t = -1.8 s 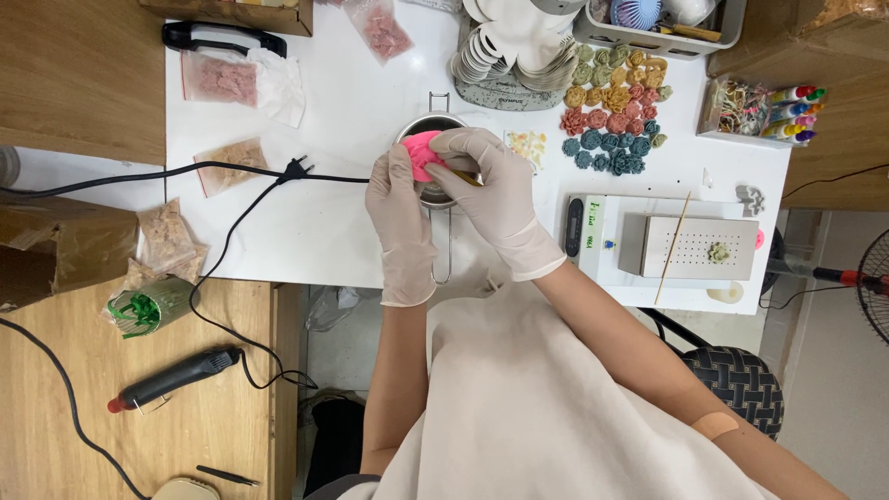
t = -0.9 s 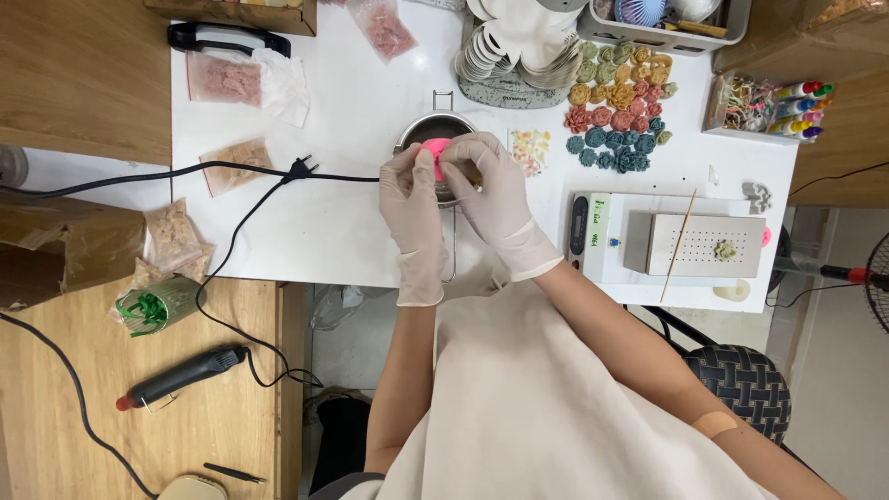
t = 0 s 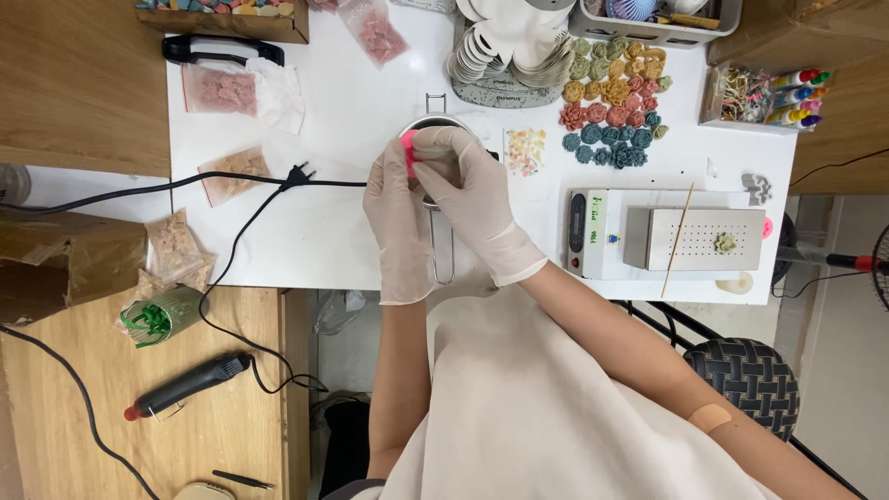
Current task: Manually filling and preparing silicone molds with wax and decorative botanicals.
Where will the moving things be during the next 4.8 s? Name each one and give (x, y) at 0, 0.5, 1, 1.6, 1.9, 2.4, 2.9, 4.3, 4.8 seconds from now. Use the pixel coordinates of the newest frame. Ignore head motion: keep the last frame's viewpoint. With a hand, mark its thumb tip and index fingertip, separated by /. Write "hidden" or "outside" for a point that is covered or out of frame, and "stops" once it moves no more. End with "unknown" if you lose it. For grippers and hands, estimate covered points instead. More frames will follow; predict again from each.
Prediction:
pink silicone mold: (408, 149) (423, 150) (429, 151) (421, 158) (388, 153) (390, 152) (402, 152) (464, 185) (835, 230)
small gold spoon: (457, 165) (467, 174) (464, 162) (457, 164) (440, 156) (439, 150) (439, 153) hidden (452, 172)
left hand: (389, 150)/(404, 144) (399, 149)/(421, 146) (409, 157)/(428, 159) (401, 150)/(409, 149) (359, 155)/(369, 151) (367, 155)/(372, 148) (379, 156)/(386, 154) (436, 164)/(442, 160) (567, 184)/(513, 136)
right hand: (419, 167)/(421, 142) (432, 162)/(441, 137) (435, 162)/(439, 144) (445, 168)/(449, 161) (454, 165)/(453, 152) (449, 164)/(446, 148) (442, 154)/(435, 134) (458, 206)/(467, 151) (827, 231)/(820, 227)

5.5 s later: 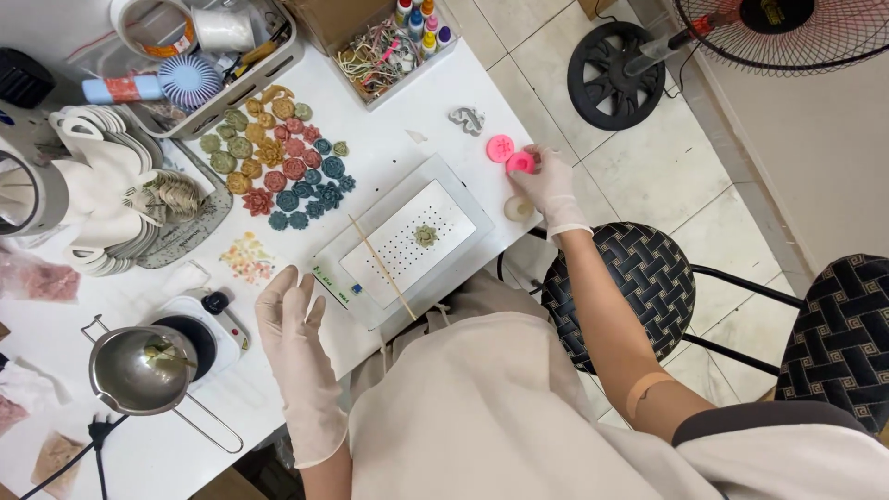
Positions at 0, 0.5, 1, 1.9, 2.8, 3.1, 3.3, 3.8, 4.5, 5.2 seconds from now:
pale green wax succulent: (425, 235) (425, 235) (425, 235) (422, 236) (334, 302) (304, 315) (264, 307) (154, 369) (163, 349) (157, 355)
cream cylindrical silicone mold: (518, 210) (518, 210) (518, 210) (518, 210) (518, 210) (518, 210) (518, 210) (519, 210) (487, 179) (408, 242)
left hand: (294, 291)/(290, 274) (243, 304)/(280, 266) (249, 336)/(278, 291) (296, 326)/(307, 306) (317, 337)/(309, 299) (299, 341)/(278, 311) (237, 342)/(230, 314) (104, 384)/(96, 372) (113, 364)/(135, 348) (135, 381)/(112, 368)
right hand: (513, 173)/(527, 151) (535, 130)/(540, 118) (467, 159)/(464, 104) (419, 261)/(409, 230) (323, 344)/(303, 306) (296, 360)/(263, 336) (342, 299)/(319, 266) (508, 234)/(519, 193) (485, 204)/(492, 153) (417, 268)/(390, 225)

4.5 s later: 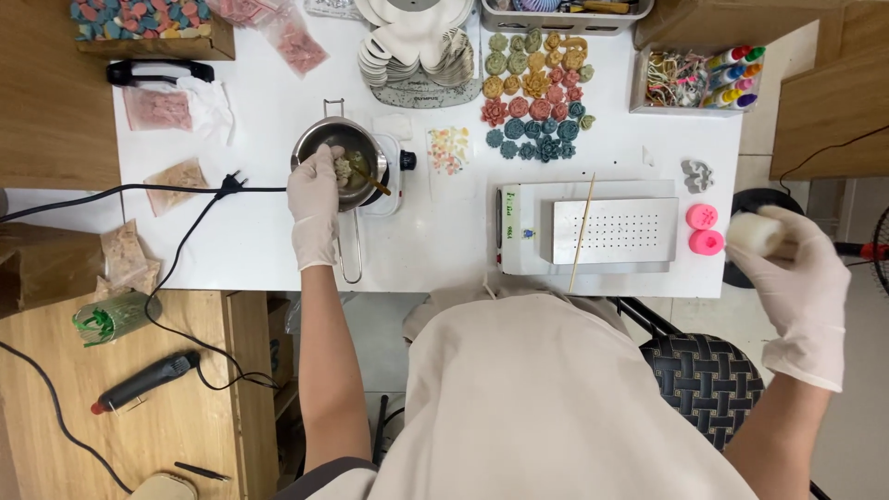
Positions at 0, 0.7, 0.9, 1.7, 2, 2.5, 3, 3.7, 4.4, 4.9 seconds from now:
small gold spoon: (374, 182) (374, 182) (374, 182) (374, 182) (374, 182) (374, 182) (374, 182) (362, 188) (311, 147) (327, 147)
pale green wax succulent: (340, 168) (337, 169) (350, 168) (318, 172) stops
cream cylindrical silicone mold: (753, 233) (646, 233) (654, 238) (618, 214) stops
left hand: (327, 149)/(343, 150) (338, 174)/(327, 151) (359, 170)/(352, 152) (272, 240)/(263, 226) (290, 237)/(293, 223) (323, 241)/(361, 241) (314, 243)/(346, 240) (326, 233)/(361, 236) (325, 218)/(358, 233) (330, 222)/(358, 242)
right hand: (735, 251)/(772, 217) (632, 258)/(644, 209) (639, 264)/(651, 215) (417, 207)/(406, 164) (419, 184)/(399, 147) (411, 171)/(408, 156) (412, 167)/(409, 157) (362, 235)/(382, 193) (314, 136)/(312, 135) (340, 136)/(344, 136)

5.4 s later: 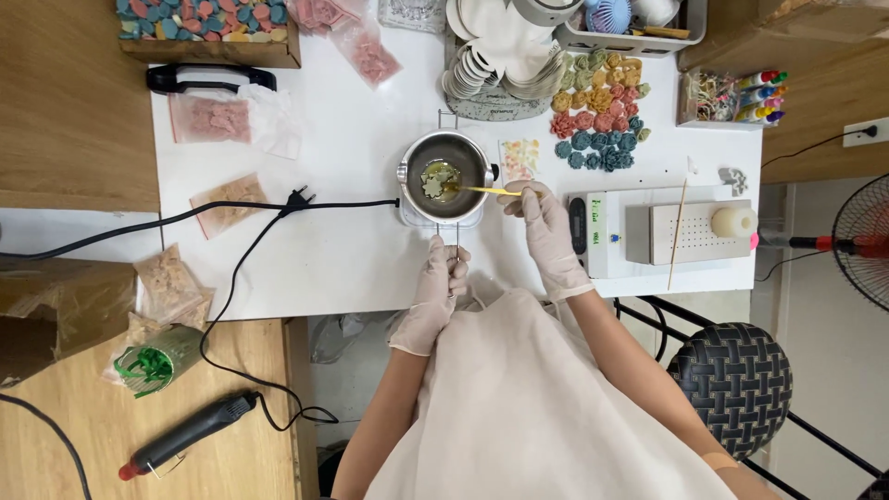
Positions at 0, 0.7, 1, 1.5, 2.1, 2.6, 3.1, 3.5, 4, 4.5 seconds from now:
small gold spoon: (483, 189) (472, 179) (469, 181) (466, 182) (470, 185) (471, 189) (470, 191) (472, 189) (467, 194) (466, 195)
left hand: (436, 238)/(463, 259) (440, 240)/(468, 261) (436, 239)/(464, 261) (434, 234)/(460, 257) (433, 236)/(461, 254) (451, 254)/(413, 222) (448, 257)/(423, 217) stops
right hand: (528, 192)/(509, 192) (487, 173)/(480, 169) (483, 176)/(478, 171) (480, 173)/(475, 172) (487, 172)/(486, 171) (484, 179)/(480, 178) (483, 183)/(479, 182) (475, 182)/(482, 177) stops

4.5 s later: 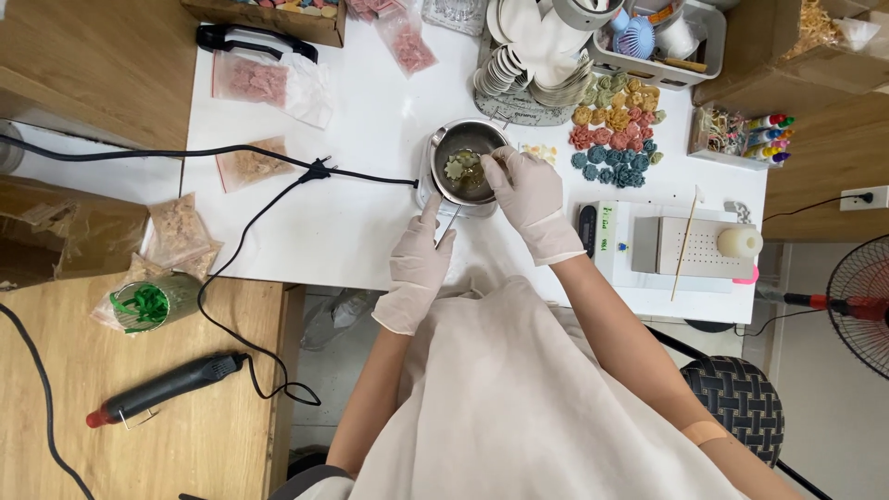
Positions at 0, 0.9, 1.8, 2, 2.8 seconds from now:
small gold spoon: (479, 169) (484, 166) (496, 160) stops
right hand: (485, 162)/(493, 161) (495, 158)/(494, 159) (513, 145)/(511, 152) (513, 147)/(512, 153) (505, 149)/(514, 155)

